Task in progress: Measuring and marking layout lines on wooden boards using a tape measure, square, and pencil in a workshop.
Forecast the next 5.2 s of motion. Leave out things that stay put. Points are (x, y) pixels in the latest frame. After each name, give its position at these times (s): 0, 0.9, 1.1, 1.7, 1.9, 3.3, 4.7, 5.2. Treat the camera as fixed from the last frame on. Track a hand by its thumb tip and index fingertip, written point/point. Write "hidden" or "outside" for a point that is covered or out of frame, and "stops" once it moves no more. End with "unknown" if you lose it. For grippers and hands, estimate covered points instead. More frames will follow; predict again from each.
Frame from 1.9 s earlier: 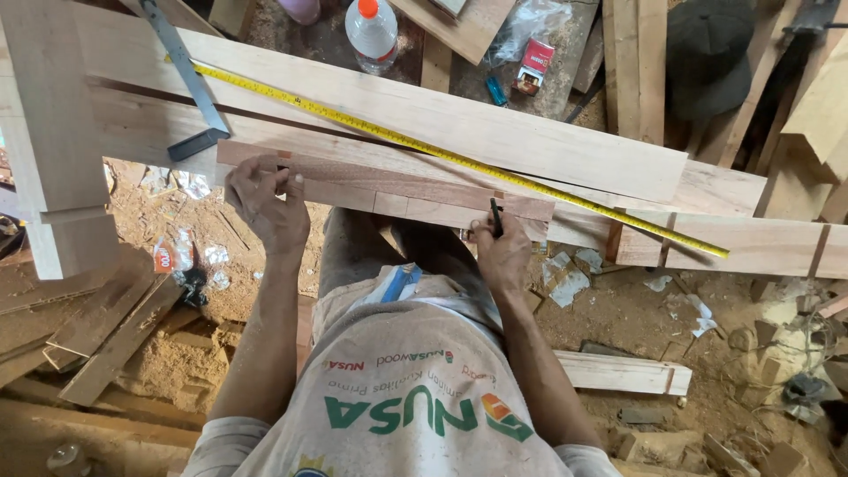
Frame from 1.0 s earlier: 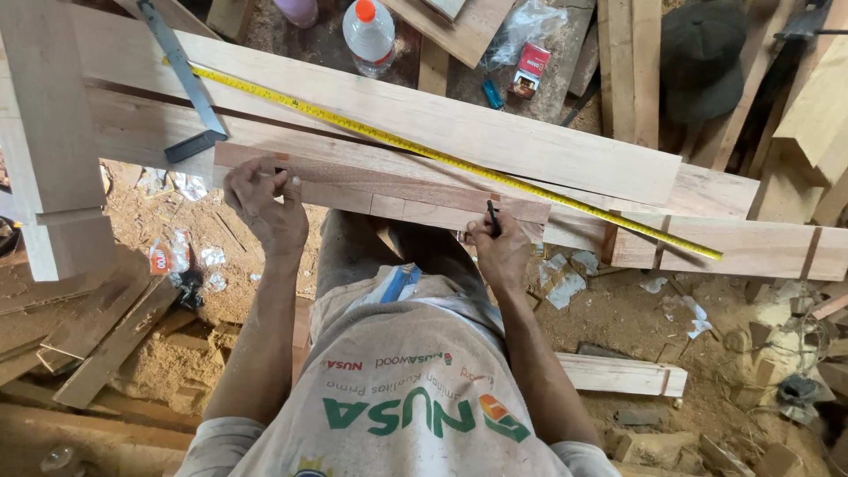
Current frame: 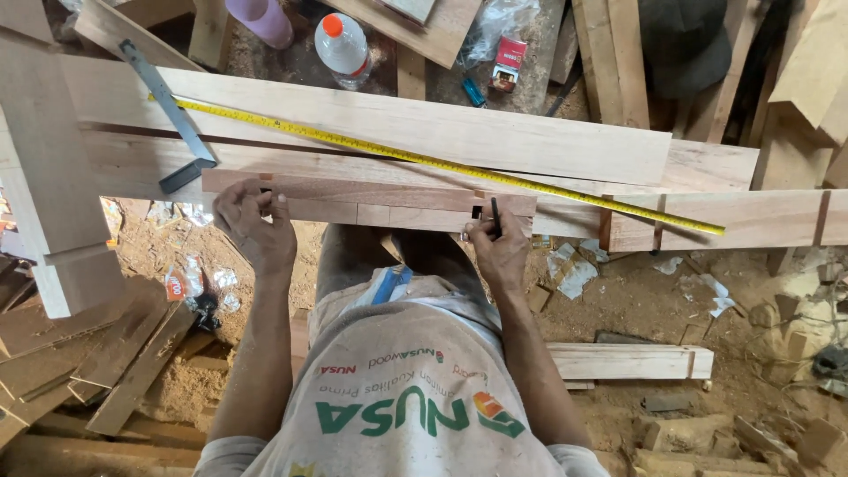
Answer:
metal try square with black handle: (178, 119) (178, 119) (178, 119) (178, 119) (178, 119) hidden (185, 137) (175, 129)
black pencil: (496, 217) (481, 205) (484, 199) (479, 203) (478, 206) (462, 214) (485, 239) (478, 290)
left hand: (281, 193)/(273, 199) (269, 208)/(259, 202) (270, 209)/(259, 198) (288, 211)/(276, 191) (290, 207)/(277, 195) (256, 198)/(257, 212) (199, 218)/(176, 194) unknown
right hand: (470, 229)/(481, 215) (460, 218)/(475, 211) (458, 214)/(474, 207) (455, 217)/(470, 209) (456, 216)/(469, 208) (465, 227)/(463, 228) (465, 245)/(486, 228) (462, 295)/(485, 279)

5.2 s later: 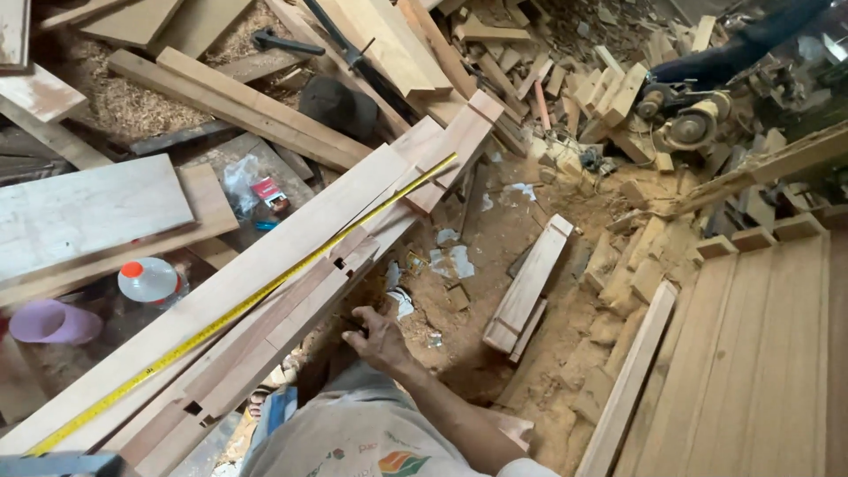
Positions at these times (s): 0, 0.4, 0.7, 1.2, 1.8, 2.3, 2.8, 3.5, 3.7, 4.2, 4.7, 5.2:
metal try square with black handle: outside (0, 475) outside (235, 345) (226, 322) (220, 318) (212, 315) stops
black pencil: (355, 323) (370, 335) (359, 359) (334, 351) (305, 342) (300, 350) (286, 338) stops
right hand: (347, 336)/(354, 313) (356, 346)/(362, 329) (343, 369)/(345, 363) (298, 386)/(295, 379) (290, 350)/(291, 345) (282, 353)/(283, 349) (269, 357)/(270, 350) (275, 355)/(275, 350) stops

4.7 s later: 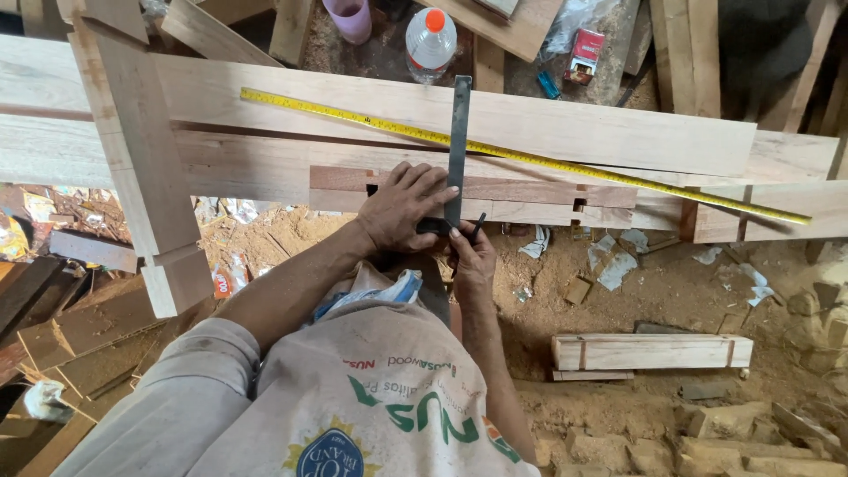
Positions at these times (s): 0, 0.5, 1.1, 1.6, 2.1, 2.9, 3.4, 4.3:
right hand: (455, 232)/(457, 225) (455, 231)/(458, 226) (454, 231)/(456, 226) (454, 231)/(456, 224) (456, 232)/(459, 226) (455, 232)/(459, 225) (455, 230)/(458, 224) (485, 218)/(490, 210)

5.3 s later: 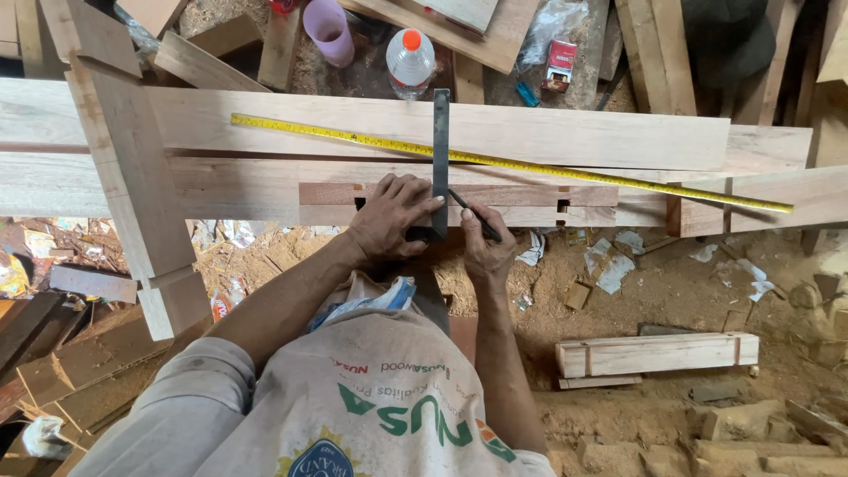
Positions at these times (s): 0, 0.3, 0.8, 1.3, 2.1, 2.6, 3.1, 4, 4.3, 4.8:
right hand: (465, 211)/(469, 203) (464, 222)/(465, 215) (468, 207)/(469, 202) (464, 220)/(466, 215) (464, 224)/(464, 220) (466, 225)/(465, 222) (464, 206)/(466, 200) (479, 206)/(477, 200) (462, 201)/(464, 194) (464, 220)/(463, 214)

